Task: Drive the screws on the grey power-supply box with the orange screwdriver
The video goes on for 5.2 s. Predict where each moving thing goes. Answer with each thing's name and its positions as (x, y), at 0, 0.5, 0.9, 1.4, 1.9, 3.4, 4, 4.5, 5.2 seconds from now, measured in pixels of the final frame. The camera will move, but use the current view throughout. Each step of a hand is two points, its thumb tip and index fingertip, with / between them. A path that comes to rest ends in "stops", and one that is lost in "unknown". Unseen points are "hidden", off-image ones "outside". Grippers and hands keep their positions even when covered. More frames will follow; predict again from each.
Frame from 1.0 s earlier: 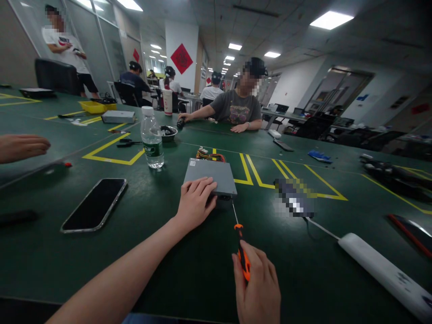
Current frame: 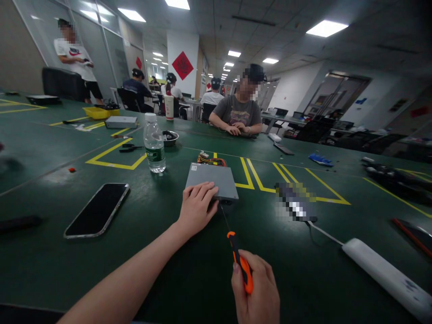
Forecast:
orange and black screwdriver: (235, 248) (233, 244) (234, 243) (233, 243) (230, 244) (227, 242) (229, 241) (231, 240) (228, 245)
right hand: (238, 268)/(240, 252) (235, 261)/(236, 246) (235, 260)/(237, 246) (231, 261)/(233, 245) (224, 258)/(232, 247) (228, 265)/(223, 248) (229, 259)/(226, 248) (233, 262)/(225, 249) (226, 258)/(229, 248)

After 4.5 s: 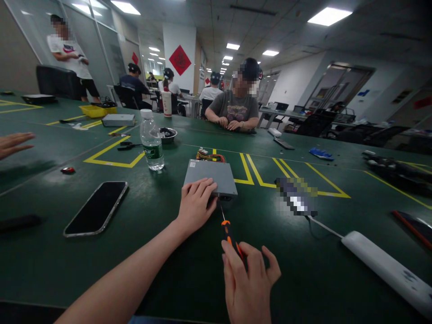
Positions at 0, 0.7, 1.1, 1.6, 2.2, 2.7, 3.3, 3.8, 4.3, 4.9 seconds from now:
orange and black screwdriver: (229, 236) (226, 240) (229, 239) (229, 239) (250, 244) (247, 241) stops
right hand: (231, 257)/(223, 244) (224, 253)/(227, 243) (227, 253)/(225, 240) (227, 251)/(230, 239) (249, 257)/(251, 246) (246, 254)/(249, 243) (244, 255)/(242, 244) (249, 256)/(249, 243) (250, 259)/(251, 246) (247, 257)/(245, 244)

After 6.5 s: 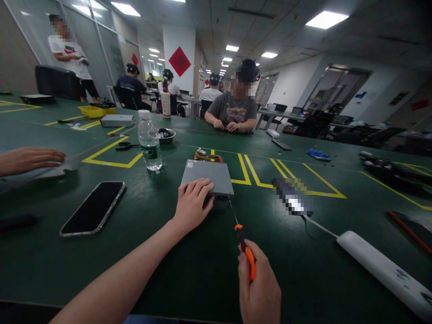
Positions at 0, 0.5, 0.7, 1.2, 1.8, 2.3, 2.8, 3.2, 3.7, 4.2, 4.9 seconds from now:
orange and black screwdriver: (242, 240) (239, 241) (241, 240) (235, 241) (242, 240) (239, 243) (226, 239) (227, 236) (217, 236) stops
right hand: (242, 257)/(243, 241) (236, 256)/(241, 244) (239, 254)/(241, 242) (229, 258)/(232, 242) (236, 254)/(238, 239) (237, 256)/(238, 242) (226, 251)/(227, 237) (225, 253)/(221, 240) (213, 272)/(210, 245) (215, 287)/(208, 257) (212, 283)/(215, 260)

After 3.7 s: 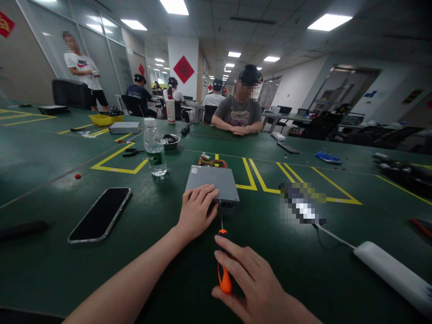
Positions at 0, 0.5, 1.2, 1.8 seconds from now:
right hand: (220, 287)/(216, 256) (222, 304)/(214, 269) (219, 299)/(221, 273) (223, 299)/(226, 269)

